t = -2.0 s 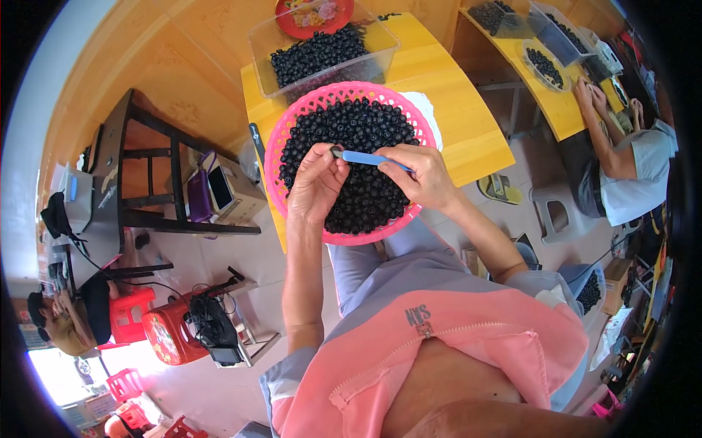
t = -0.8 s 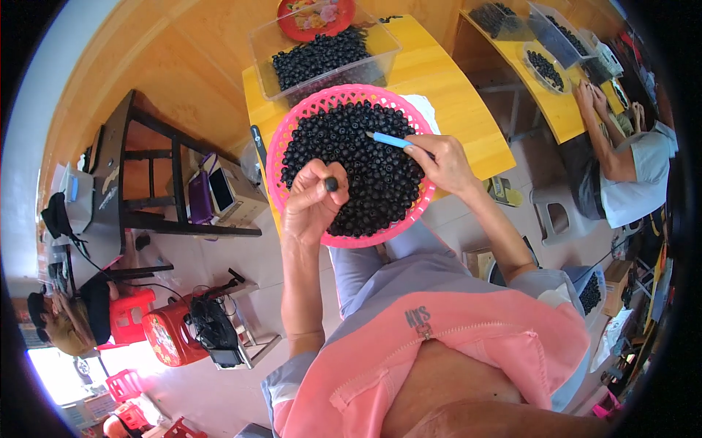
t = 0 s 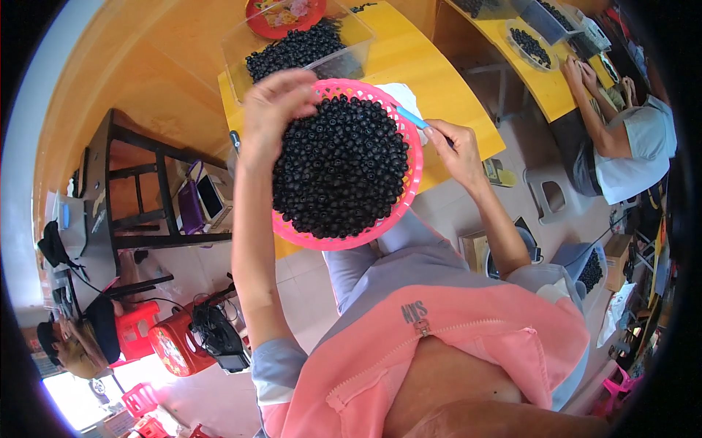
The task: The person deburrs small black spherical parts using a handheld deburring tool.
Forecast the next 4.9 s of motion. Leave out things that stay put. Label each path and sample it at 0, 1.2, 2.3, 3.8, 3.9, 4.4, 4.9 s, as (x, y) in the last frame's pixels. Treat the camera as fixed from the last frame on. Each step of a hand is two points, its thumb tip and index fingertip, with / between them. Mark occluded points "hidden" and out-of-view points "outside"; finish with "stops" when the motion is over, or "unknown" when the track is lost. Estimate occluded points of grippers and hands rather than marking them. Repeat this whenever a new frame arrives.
blue deburring tool: (418, 122) (365, 140) (340, 156) (343, 160) (341, 162) (344, 163) (350, 155)
small black spherical part: hidden (321, 145) (304, 149) (303, 158) (304, 156) (305, 158) (307, 171)
left hand: (306, 90)/(309, 76) (319, 148)/(317, 135) (302, 154)/(294, 143) (295, 163)/(291, 152) (297, 161)/(292, 151) (298, 162)/(293, 152) (299, 177)/(296, 170)
right hand: (427, 131)/(423, 128) (378, 147)/(375, 141) (351, 164)/(351, 154) (357, 166)/(356, 157) (353, 169)/(353, 159) (355, 172)/(353, 160) (367, 157)/(367, 150)

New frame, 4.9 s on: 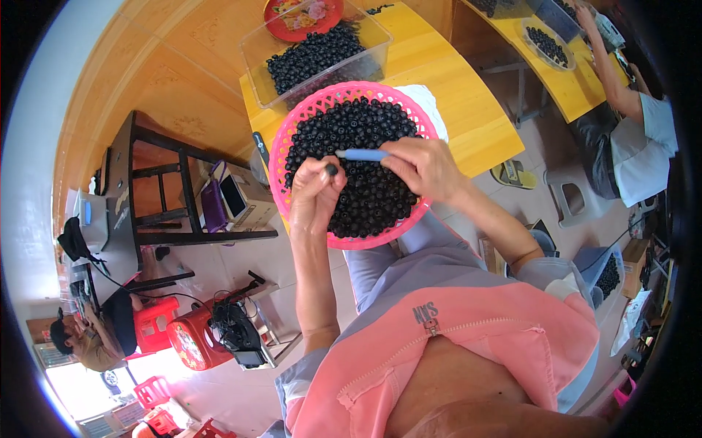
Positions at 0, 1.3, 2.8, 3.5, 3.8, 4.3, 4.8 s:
blue deburring tool: (373, 155) (425, 125) (386, 147) (385, 147) (383, 147) (409, 125) (385, 149)
small black spherical part: (331, 170) (267, 57) hidden hidden hidden hidden hidden
left hand: (323, 176)/(320, 168) (262, 60)/(262, 53) (338, 137)/(344, 128) (342, 139)/(345, 130) (341, 139)/(342, 133) (335, 148)/(336, 143) (338, 140)/(338, 134)
right hand: (390, 157)/(390, 150) (433, 133)/(430, 130) (395, 153)/(394, 147) (394, 154)/(394, 148) (393, 154)/(392, 149) (417, 133)/(416, 127) (395, 156)/(394, 149)

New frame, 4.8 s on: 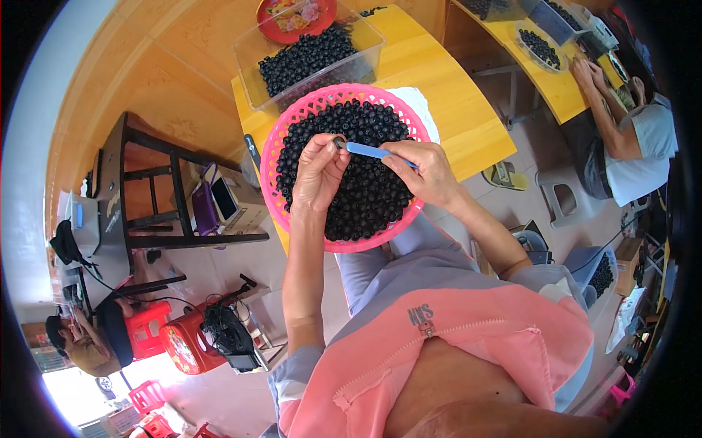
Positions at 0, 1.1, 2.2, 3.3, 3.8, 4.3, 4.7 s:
blue deburring tool: (376, 152) (402, 131) (434, 123) (381, 144) (378, 149) stops
left hand: (329, 143)/(330, 137) (326, 149)/(328, 147) (412, 159)/(415, 146) (330, 138)/(338, 123) (335, 140)/(343, 128) (339, 144)/(338, 130) (341, 145)/(335, 135)
right hand: (387, 159)/(386, 152) (410, 139)/(410, 135) (444, 134)/(440, 131) (389, 150)/(386, 146) (386, 155)/(384, 151) stops

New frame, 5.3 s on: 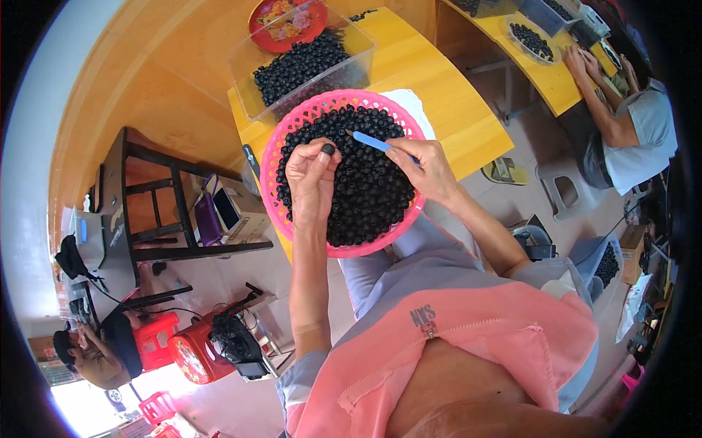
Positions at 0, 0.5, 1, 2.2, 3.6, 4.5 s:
blue deburring tool: (381, 145) (366, 155) (365, 157) (392, 138) (398, 131) (387, 142)
small black spherical part: (328, 149) (326, 146) (328, 148) (309, 127) hidden hidden
small black spherical part: hidden hidden hidden hidden (361, 140) (345, 135)
left hand: (324, 156)/(319, 149) (322, 151)/(315, 144) (325, 154)/(317, 149) (299, 125)/(295, 122) (364, 148)/(359, 138) (340, 133)/(345, 127)
right hand: (390, 151)/(388, 149) (376, 161)/(375, 155) (374, 164)/(374, 158) (398, 145)/(399, 139) (404, 141)/(401, 136) (395, 149)/(394, 142)

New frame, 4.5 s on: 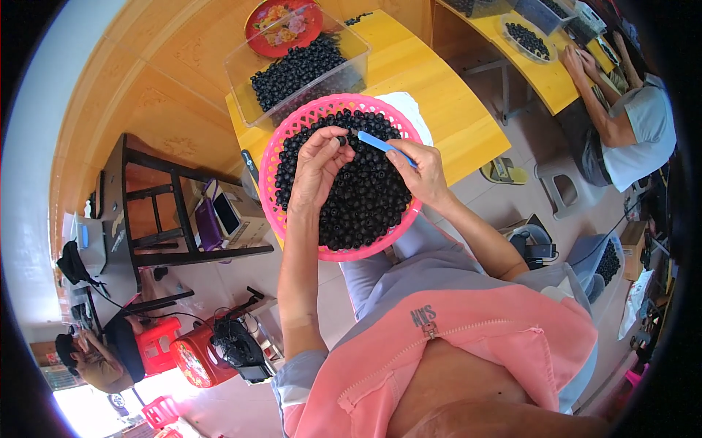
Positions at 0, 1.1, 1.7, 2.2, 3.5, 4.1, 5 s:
blue deburring tool: (383, 146) hidden (382, 152) (380, 155) (370, 155) (371, 150) (373, 142)
small black spherical part: (341, 140) (346, 139) (343, 141) (346, 145) (333, 144) (333, 146) (329, 153)
left hand: (336, 138)/(340, 132) (341, 143)/(340, 134) (342, 146)/(336, 133) (345, 151)/(337, 140) (329, 149)/(323, 140) (331, 151)/(324, 142) (327, 153)/(322, 146)

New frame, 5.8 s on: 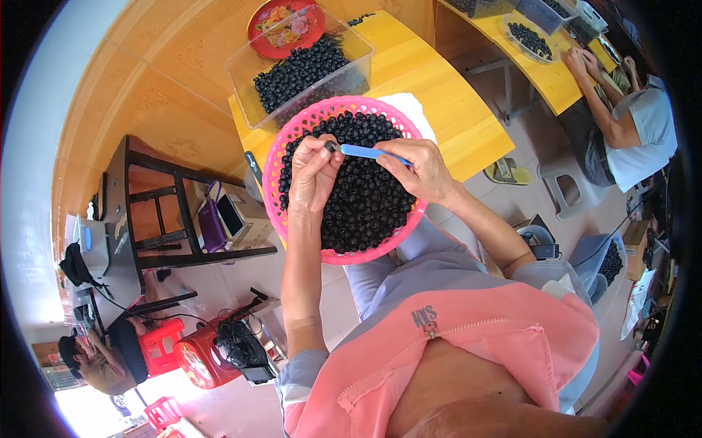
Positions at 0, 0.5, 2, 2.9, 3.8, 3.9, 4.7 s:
blue deburring tool: (372, 153) (369, 154) (386, 139) (399, 132) (396, 133) (396, 133) (383, 149)
small black spherical part: hidden hidden hidden hidden (375, 150) (375, 150) (341, 142)
left hand: (324, 149)/(319, 144) (328, 150)/(322, 145) (319, 143)/(317, 139) (346, 126)/(350, 119) (370, 162)/(376, 153) (368, 156)/(372, 146) (329, 143)/(336, 133)
right hand: (382, 159)/(380, 151) (379, 163)/(378, 153) (396, 147)/(398, 139) (406, 140)/(405, 132) (404, 141)/(403, 134) (404, 140)/(404, 133) (391, 154)/(390, 149)

